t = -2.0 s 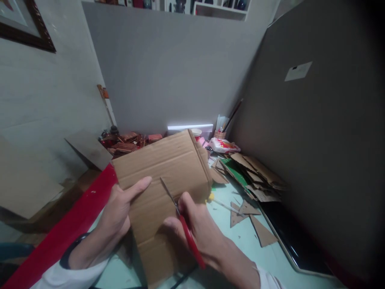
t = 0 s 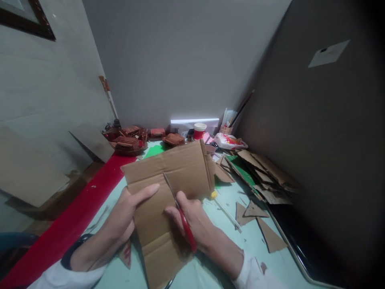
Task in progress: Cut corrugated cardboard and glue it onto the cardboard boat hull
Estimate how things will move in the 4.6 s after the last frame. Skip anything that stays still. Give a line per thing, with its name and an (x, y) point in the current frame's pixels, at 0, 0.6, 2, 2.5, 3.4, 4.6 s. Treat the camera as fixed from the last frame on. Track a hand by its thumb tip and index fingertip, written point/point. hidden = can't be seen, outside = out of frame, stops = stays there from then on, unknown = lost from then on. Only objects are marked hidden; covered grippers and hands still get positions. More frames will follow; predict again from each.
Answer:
red-handled scissors: (182, 214) (178, 216) (190, 221) (186, 209) (183, 209) (181, 210)
large cardboard sheet with red print: (189, 171) (187, 171) (198, 164) (200, 159) hidden (164, 167)
left hand: (159, 184)/(156, 172) (152, 177)/(149, 172) (154, 179)/(151, 170) (159, 179)/(159, 171) unknown
right hand: (170, 207)/(179, 210) (162, 220)/(181, 215) (170, 217)/(186, 214) (164, 210)/(183, 206) (160, 205)/(181, 200) (166, 210)/(175, 200)

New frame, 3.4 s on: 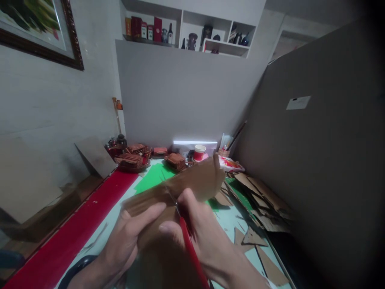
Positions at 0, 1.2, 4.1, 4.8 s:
red-handled scissors: (183, 226) (180, 226) (223, 203) hidden
plain corrugated cardboard strip: hidden (155, 236) hidden (156, 248)
large cardboard sheet with red print: hidden (165, 186) (253, 201) (253, 201)
right hand: (164, 221)/(181, 218) (169, 226)/(177, 218) (224, 207)/(225, 208) (209, 205)/(208, 210)

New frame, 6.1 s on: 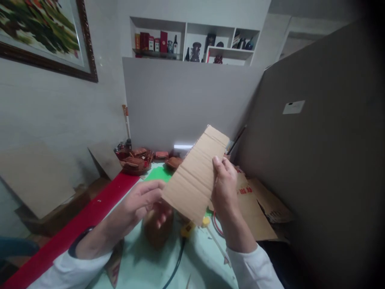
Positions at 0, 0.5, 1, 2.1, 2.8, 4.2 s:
plain corrugated cardboard strip: (196, 175) (194, 177) (182, 176) (168, 188) (174, 182) (170, 186)
left hand: (164, 189)/(173, 195) (177, 181)/(177, 194) (167, 181)/(160, 204) (166, 189)/(163, 211) (168, 185)/(161, 211) (163, 190)/(162, 207)
right hand: (215, 157)/(213, 162) (207, 159)/(203, 161) (191, 161)/(187, 171) (172, 187)/(174, 201) (174, 187)/(176, 203) (170, 194)/(176, 203)

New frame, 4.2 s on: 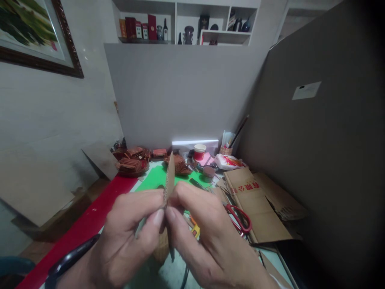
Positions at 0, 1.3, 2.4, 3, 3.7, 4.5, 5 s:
plain corrugated cardboard strip: (170, 202) (169, 211) (173, 203) (173, 203) (172, 220) (173, 208) (167, 196)
left hand: (161, 209)/(161, 233) (163, 206)/(150, 237) (163, 208)/(162, 234) (167, 210)/(164, 236) (163, 199)/(154, 235) (162, 196)/(154, 230) (150, 208)/(149, 234)
right hand: (171, 214)/(179, 228) (172, 208)/(180, 231) (170, 212)/(161, 234) (173, 210)/(170, 232) (172, 198)/(181, 224) (173, 200)/(183, 223) (167, 209)/(180, 231)

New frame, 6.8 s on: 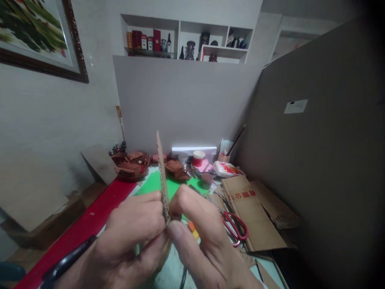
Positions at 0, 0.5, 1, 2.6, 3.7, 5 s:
plain corrugated cardboard strip: (164, 193) (165, 193) (166, 203) (171, 200) (170, 220) (167, 218)
right hand: (172, 223)/(184, 239) (176, 226)/(167, 226) (174, 230)/(163, 216) (179, 223)/(175, 207) (184, 205)/(190, 202) (171, 214)/(181, 232)

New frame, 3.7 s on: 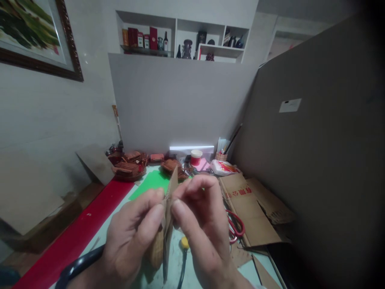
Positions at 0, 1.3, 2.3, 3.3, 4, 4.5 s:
plain corrugated cardboard strip: (168, 218) (164, 217) (166, 212) (163, 208) (158, 207) (159, 208)
left hand: (158, 206)/(162, 225) (154, 199)/(160, 214) (163, 199)/(158, 218) (164, 185)/(161, 206) (162, 184)/(160, 206) (158, 182)/(159, 203)
right hand: (181, 202)/(187, 199) (168, 212)/(179, 229) (172, 201)/(179, 218) (162, 208)/(177, 219) (156, 216)/(167, 213) (161, 212)/(170, 218)

